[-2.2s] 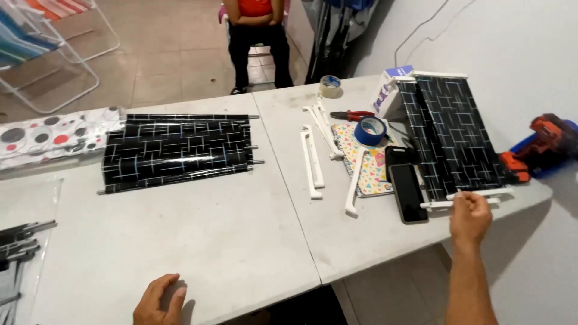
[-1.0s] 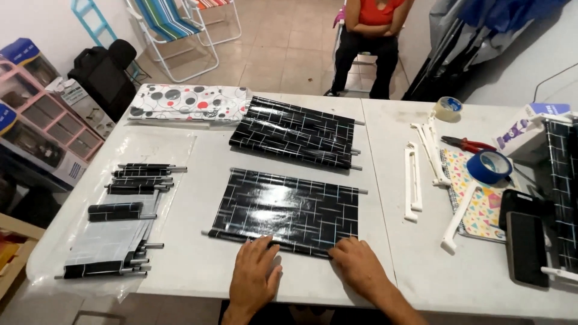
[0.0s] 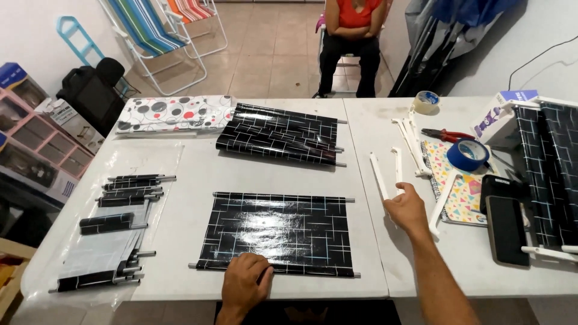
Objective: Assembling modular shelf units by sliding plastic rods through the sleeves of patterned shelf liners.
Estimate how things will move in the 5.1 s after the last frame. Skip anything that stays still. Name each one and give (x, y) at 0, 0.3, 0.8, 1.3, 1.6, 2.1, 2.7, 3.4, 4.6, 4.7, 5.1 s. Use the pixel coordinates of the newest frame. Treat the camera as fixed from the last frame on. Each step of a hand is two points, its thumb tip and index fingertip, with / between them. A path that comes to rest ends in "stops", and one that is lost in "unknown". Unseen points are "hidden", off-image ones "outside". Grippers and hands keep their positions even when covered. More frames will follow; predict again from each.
white plastic side bracket: (381, 188) (367, 210) (379, 225) (369, 233) (370, 243) (372, 247) (362, 249) (370, 244) (363, 234) stops
left hand: (273, 269)/(269, 265) (269, 268)/(267, 267) (329, 203)/(330, 194) (332, 201)/(333, 197) (333, 201)/(332, 201) (331, 203)/(334, 202) (331, 202)/(335, 204) (329, 201)/(332, 207) (353, 269)/(351, 270) (352, 269)/(351, 265) (348, 271)/(348, 268)
right hand: (390, 203)/(397, 186) (369, 216)/(368, 200) (390, 208)/(372, 202) (374, 208)/(369, 202) (362, 211)/(361, 198) (363, 212)/(361, 197) (350, 220)/(353, 200) (357, 215)/(362, 201) (364, 269)/(367, 248) (360, 277)/(358, 258) (362, 273)/(363, 269)

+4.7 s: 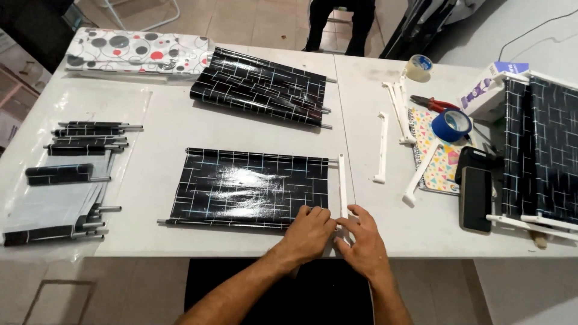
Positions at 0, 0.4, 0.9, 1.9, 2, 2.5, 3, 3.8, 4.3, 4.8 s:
left hand: (331, 231)/(330, 227) (327, 233)/(327, 230) (326, 230)/(330, 225) (333, 228)/(337, 221) (335, 229)/(337, 223) (336, 233)/(332, 232) (331, 236)/(329, 234) (321, 164)/(320, 162) (329, 156)/(330, 159) (330, 156)/(331, 163)
right hand: (337, 238)/(337, 221) (340, 235)/(341, 231) (354, 230)/(362, 211) (347, 207)/(347, 189) (347, 208)/(348, 189) (345, 216)/(350, 194) (339, 220)/(345, 197) (337, 171)/(348, 155) (342, 170)/(349, 152) (344, 173)/(351, 153)

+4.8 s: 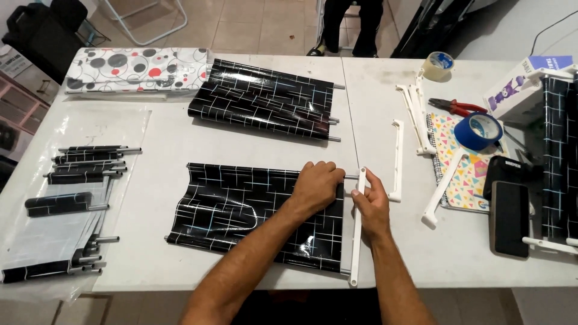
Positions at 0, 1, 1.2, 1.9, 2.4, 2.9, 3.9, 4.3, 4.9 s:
black grid-patterned shelf liner with rods: (259, 218) (257, 219) (262, 216) (265, 218) (267, 219) (246, 167) (237, 215) (244, 221) (247, 218)
white plastic side bracket: (358, 227) (353, 230) (356, 231) (358, 230) (360, 245) (325, 236) (333, 223) (340, 228) (342, 225)
left hand: (339, 175)/(340, 181) (336, 178)/(337, 186) (345, 182)/(342, 187) (312, 265)/(316, 260) (277, 260)/(268, 256) (254, 220)/(258, 207) (305, 199)/(304, 200) (311, 179)/(309, 179) (319, 175)/(312, 175)
right hand: (354, 194)/(363, 170) (350, 196)/(356, 173) (353, 196)/(359, 173) (353, 194)/(365, 170) (357, 214)/(373, 179) (357, 219)/(368, 195) (328, 197)/(346, 172) (336, 196)/(343, 169) (336, 192)/(342, 166)

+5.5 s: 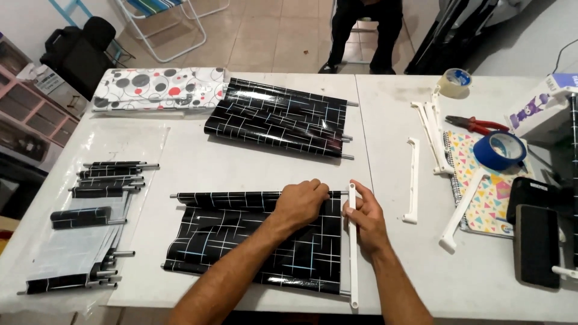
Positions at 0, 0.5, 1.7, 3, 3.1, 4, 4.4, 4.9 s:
black grid-patterned shelf liner with rods: (257, 240) (256, 241) (275, 236) (350, 170) (352, 171) (350, 171) (322, 213) (277, 233)
white plastic side bracket: (353, 246) (353, 248) (361, 255) (315, 245) (315, 246) (316, 243) (217, 253) (189, 226)
left hand: (326, 192)/(323, 196) (322, 195)/(323, 201) (300, 295)/(303, 300) (267, 225)/(270, 227) (269, 223)/(269, 226) (270, 223)/(273, 221) (246, 191)/(263, 187) (265, 228)/(270, 210)
right hand: (347, 210)/(351, 182) (350, 206)/(351, 184) (359, 210)/(362, 191) (372, 229)/(374, 226) (372, 231)/(375, 232) (368, 230)/(375, 236) (306, 283)/(316, 276) (342, 312)/(338, 289)

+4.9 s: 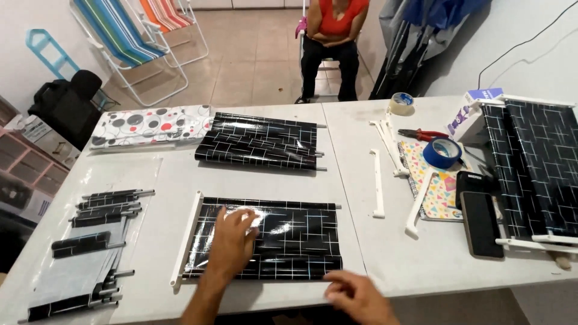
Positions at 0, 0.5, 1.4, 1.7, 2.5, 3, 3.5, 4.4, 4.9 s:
white plastic side bracket: (377, 183) (362, 184) (368, 229) (366, 227) (358, 237) (360, 237) (360, 241) (347, 236) (347, 236)
left hand: (255, 231)/(259, 215) outside (304, 296)/(311, 292) (315, 216)/(318, 204) (330, 192)/(325, 195) (328, 193)/(327, 204) (328, 197)/(329, 205) (340, 267)/(344, 261) (340, 276)/(346, 267)
right hand: (328, 296)/(324, 279) (367, 198)/(373, 204) (369, 198)/(363, 191) (360, 207)/(363, 190) (353, 204)/(349, 193) (353, 204)/(349, 193) (353, 206)/(350, 193) (356, 244)/(361, 234) (354, 258)/(351, 243)

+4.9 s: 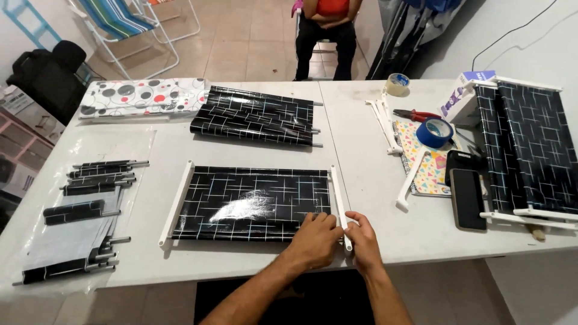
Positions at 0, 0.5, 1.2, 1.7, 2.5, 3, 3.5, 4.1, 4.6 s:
black grid-patterned shelf liner with rods: (255, 204) (257, 205) (259, 203) (258, 197) (268, 202) (271, 202) (272, 204) (271, 217) (279, 242)
white plastic side bracket: (176, 204) (176, 204) (176, 204) (184, 193) (187, 195) (173, 192) (169, 197) (165, 227) (169, 237)
white plastic side bracket: (340, 208) (340, 206) (342, 206) (341, 204) (347, 209) (359, 203) (371, 193) (377, 204) (383, 237)
left hand: (333, 244)/(339, 236) (344, 249)/(341, 234) (339, 239)/(341, 234) (335, 233)/(335, 237) (184, 211)/(181, 211) unknown
right hand: (347, 228)/(345, 215) (342, 219)/(349, 225) (344, 218)/(353, 227) (341, 220)/(351, 227) (343, 220)/(339, 217) (358, 214)/(349, 205) (370, 210)/(372, 202) (376, 209)/(367, 211) (391, 177)/(382, 187)

